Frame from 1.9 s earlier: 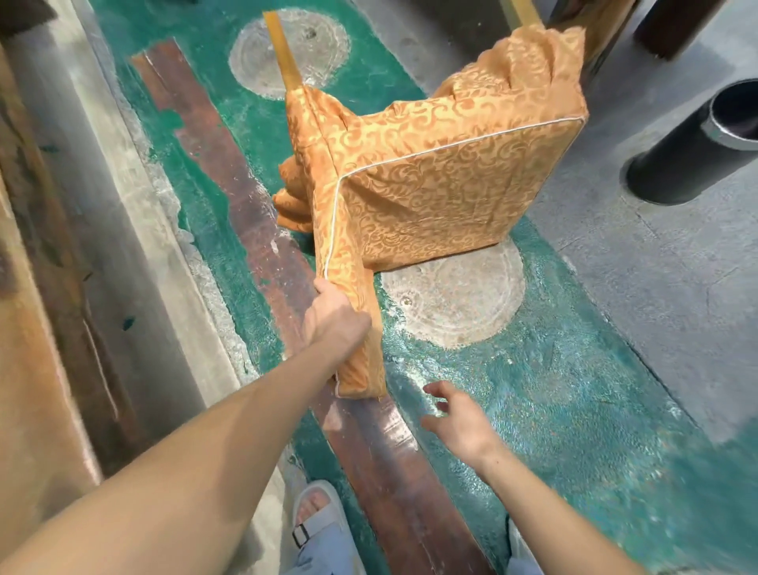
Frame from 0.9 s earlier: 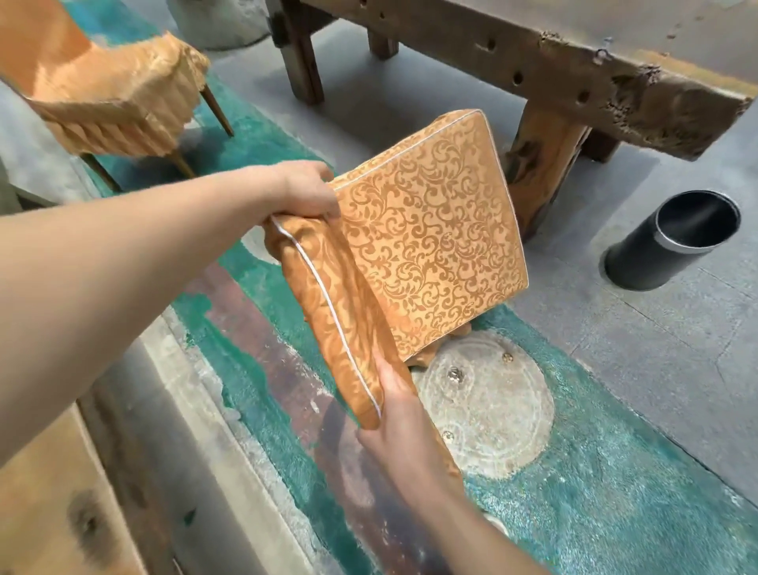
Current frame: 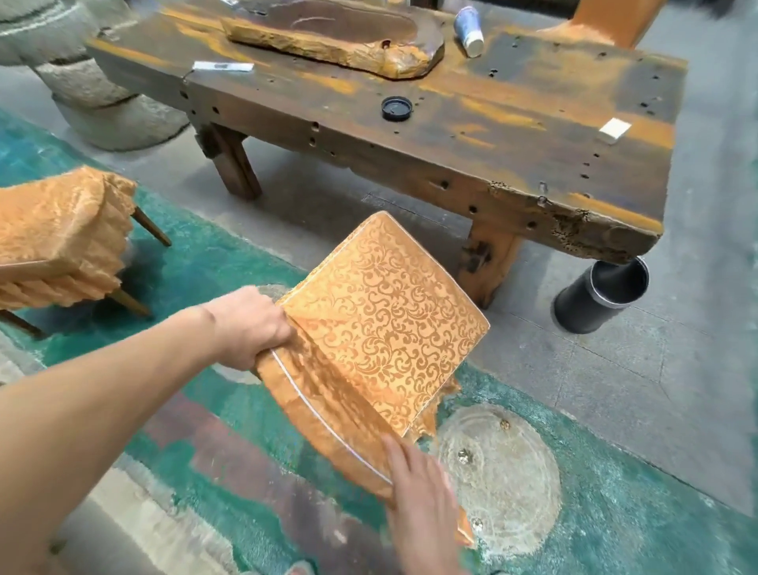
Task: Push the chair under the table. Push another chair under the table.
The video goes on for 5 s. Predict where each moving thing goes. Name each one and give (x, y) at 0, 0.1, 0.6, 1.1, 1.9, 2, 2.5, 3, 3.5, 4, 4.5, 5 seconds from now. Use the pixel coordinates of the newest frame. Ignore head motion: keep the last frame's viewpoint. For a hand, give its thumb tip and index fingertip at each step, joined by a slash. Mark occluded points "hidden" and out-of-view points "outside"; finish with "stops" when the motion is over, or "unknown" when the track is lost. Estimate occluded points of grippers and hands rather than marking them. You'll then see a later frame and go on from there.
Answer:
chair with orange patterned cover: (373, 344) (358, 340) (314, 300) (321, 284) (358, 229) (362, 223) (382, 210) (384, 203) (386, 206) (371, 183) (239, 160) (239, 160)
left hand: (261, 352)/(275, 341) (241, 329)/(271, 320) (186, 283)/(215, 278) (204, 266)/(235, 256) (287, 175)/(311, 178) (296, 169)/(317, 172) (330, 143)/(351, 145) (335, 137)/(357, 139) (337, 138)/(359, 140) (230, 77)/(259, 54) outside outside
right hand: (390, 496)/(373, 428) (359, 474)/(355, 424) (303, 351)/(290, 325) (325, 325)/(309, 304) (390, 225)/(380, 209) (400, 217)/(389, 201) (422, 187)/(413, 171) (429, 179)/(419, 167) (431, 178)/(421, 167) (293, 102)/(303, 90) outside outside

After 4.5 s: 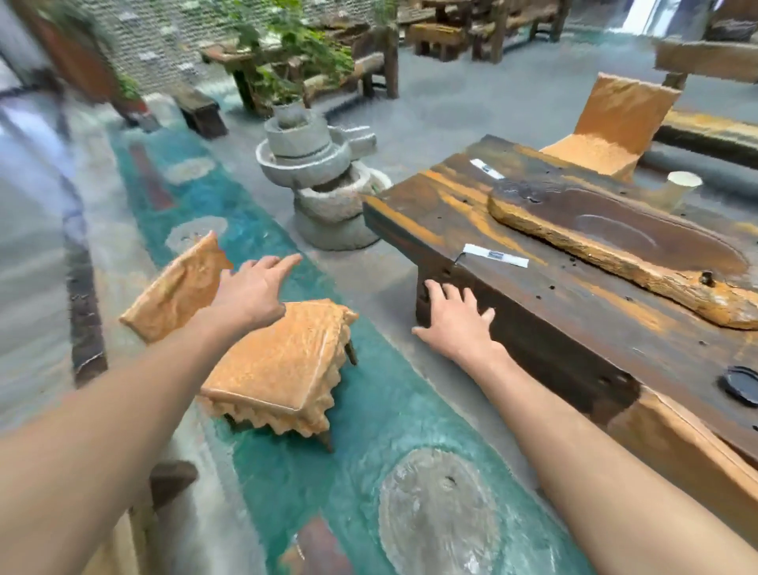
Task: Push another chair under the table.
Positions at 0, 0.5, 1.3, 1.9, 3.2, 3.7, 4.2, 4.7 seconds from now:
chair with orange patterned cover: (261, 350) (261, 350) (261, 350) (252, 349) (303, 375) (363, 391) (440, 380) (473, 377)
left hand: (278, 309)/(298, 256) (80, 335)/(99, 285) (81, 260)/(106, 235) (139, 229)/(169, 216) (192, 286)/(201, 294) (263, 304)/(280, 309) (363, 306)/(375, 311) (435, 290)/(450, 291)
right hand: (414, 328)/(431, 280) (169, 323)/(195, 292) (133, 262)/(157, 251) (165, 246)/(187, 243) (170, 338)/(184, 324) (258, 373)/(272, 352) (405, 380)/(412, 356) (505, 347)/(501, 326)

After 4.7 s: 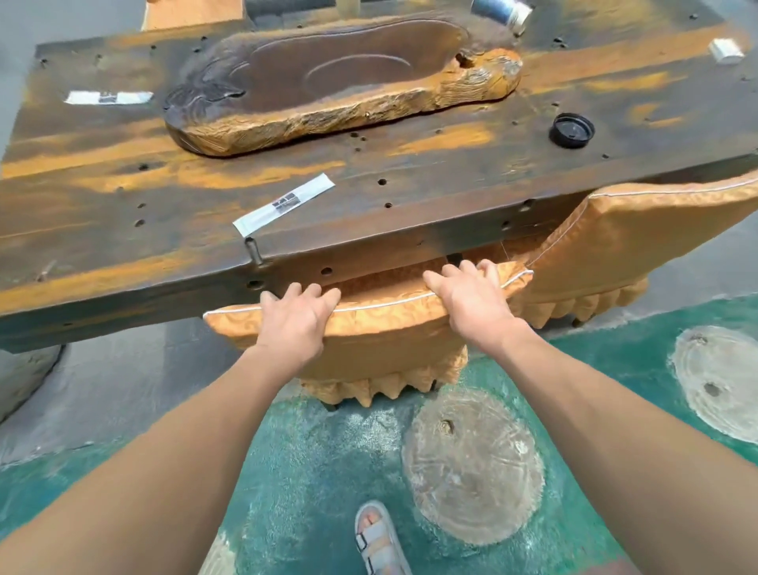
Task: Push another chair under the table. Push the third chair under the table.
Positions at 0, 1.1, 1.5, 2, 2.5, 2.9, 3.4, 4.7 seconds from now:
chair with orange patterned cover: (379, 338) (393, 288) (384, 291) (361, 188) stops
left hand: (302, 330)/(325, 310) (356, 285)/(346, 255) (253, 325)/(272, 269) outside outside outside outside outside
right hand: (470, 298)/(433, 280) (448, 258)/(432, 240) (378, 266)/(370, 252) outside/(14, 185) outside outside outside outside

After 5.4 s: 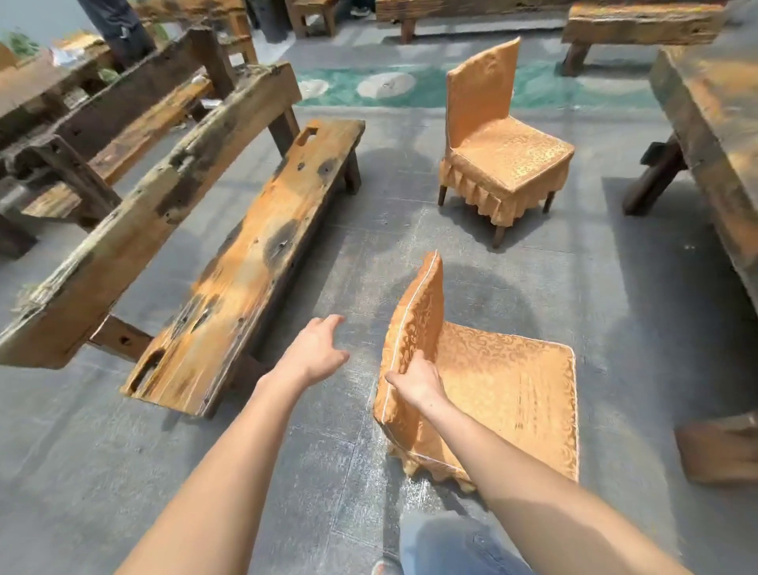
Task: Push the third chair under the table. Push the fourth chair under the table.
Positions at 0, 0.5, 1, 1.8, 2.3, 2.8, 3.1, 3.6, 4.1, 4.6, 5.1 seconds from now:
chair with orange patterned cover: (480, 385) (470, 392) (464, 382) (471, 362) (519, 324) (595, 311) (635, 306) (685, 324) (715, 328) (717, 328) (714, 447)
left hand: (344, 356)/(340, 320) (337, 300)/(356, 270) (390, 296)/(432, 301) (413, 289)/(432, 301) (473, 255)/(490, 258) (568, 238)/(585, 243) (616, 232)/(637, 233) (718, 228)/(743, 237) (748, 235)/outside (750, 236)/outside (672, 171)/(717, 181)
right hand: (387, 374)/(412, 362) (390, 364)/(407, 340) (389, 393)/(417, 348) (399, 375)/(411, 352) (482, 323)/(492, 304) (584, 307)/(602, 286) (631, 298)/(655, 274) (727, 304)/(757, 284) outside outside (696, 217)/(747, 211)

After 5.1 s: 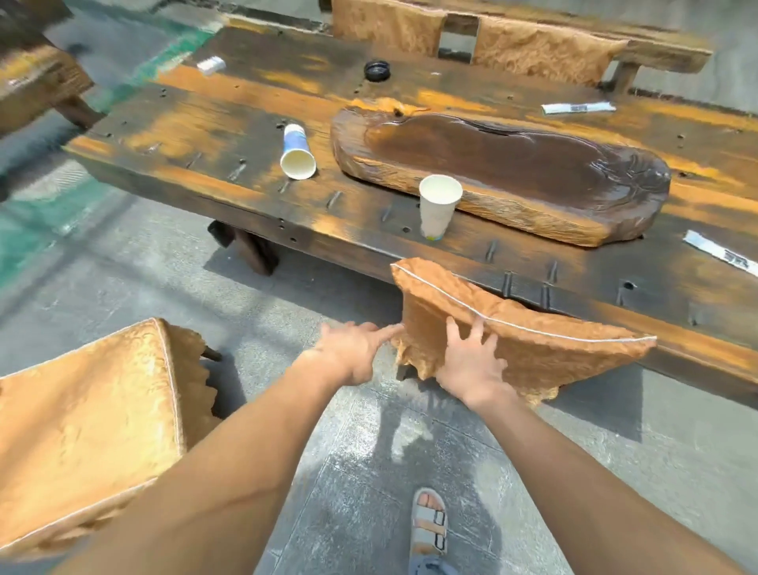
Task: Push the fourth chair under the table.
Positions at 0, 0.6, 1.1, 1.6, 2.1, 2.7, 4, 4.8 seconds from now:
chair with orange patterned cover: (95, 427) (95, 427) (95, 427) (85, 436) (89, 425) (95, 425) (181, 382) (259, 314)
left hand: (358, 362)/(402, 322) outside outside outside outside outside outside (118, 325)/(134, 307)
right hand: (444, 373)/(454, 315) outside outside outside outside outside (25, 486)/(24, 446) (213, 359)/(215, 333)

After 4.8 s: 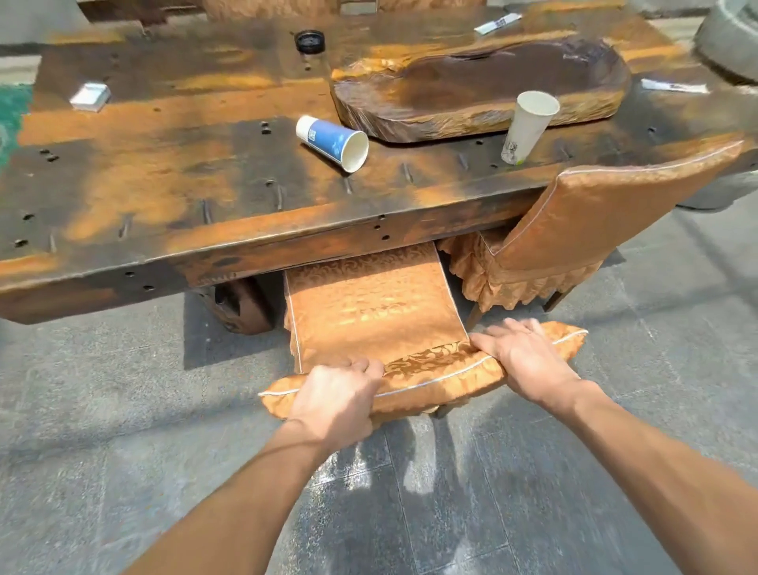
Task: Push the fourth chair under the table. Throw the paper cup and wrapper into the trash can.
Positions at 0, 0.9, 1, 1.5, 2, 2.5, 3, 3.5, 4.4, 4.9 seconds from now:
chair with orange patterned cover: (385, 338) (377, 329) (375, 325) (373, 292) (365, 279) (364, 282) (360, 290) (381, 310) stops
blue paper cup: (333, 143) (333, 143) (333, 143) (333, 143) (333, 143) (333, 143) (333, 143) (333, 143) (446, 104) (484, 88)
white paper cup: (528, 127) (528, 127) (528, 127) (528, 127) (528, 127) (528, 127) (528, 127) (528, 127) (523, 130) (556, 60)
left hand: (365, 421)/(368, 386) (333, 355)/(347, 333) (334, 347)/(347, 323) (321, 270)/(334, 251) (310, 250)/(322, 228) (307, 253)/(321, 225) (324, 261)/(333, 229) (306, 176)/(320, 149) (454, 113)/(442, 83) (498, 93)/(485, 61)
right hand: (509, 364)/(471, 346) (486, 312)/(440, 300) (484, 301)/(439, 289) (457, 235)/(433, 231) (438, 226)/(411, 216) (440, 220)/(407, 209) (436, 227)/(404, 208) (392, 177)/(384, 178) (518, 115)/(532, 67) (578, 26)/outside

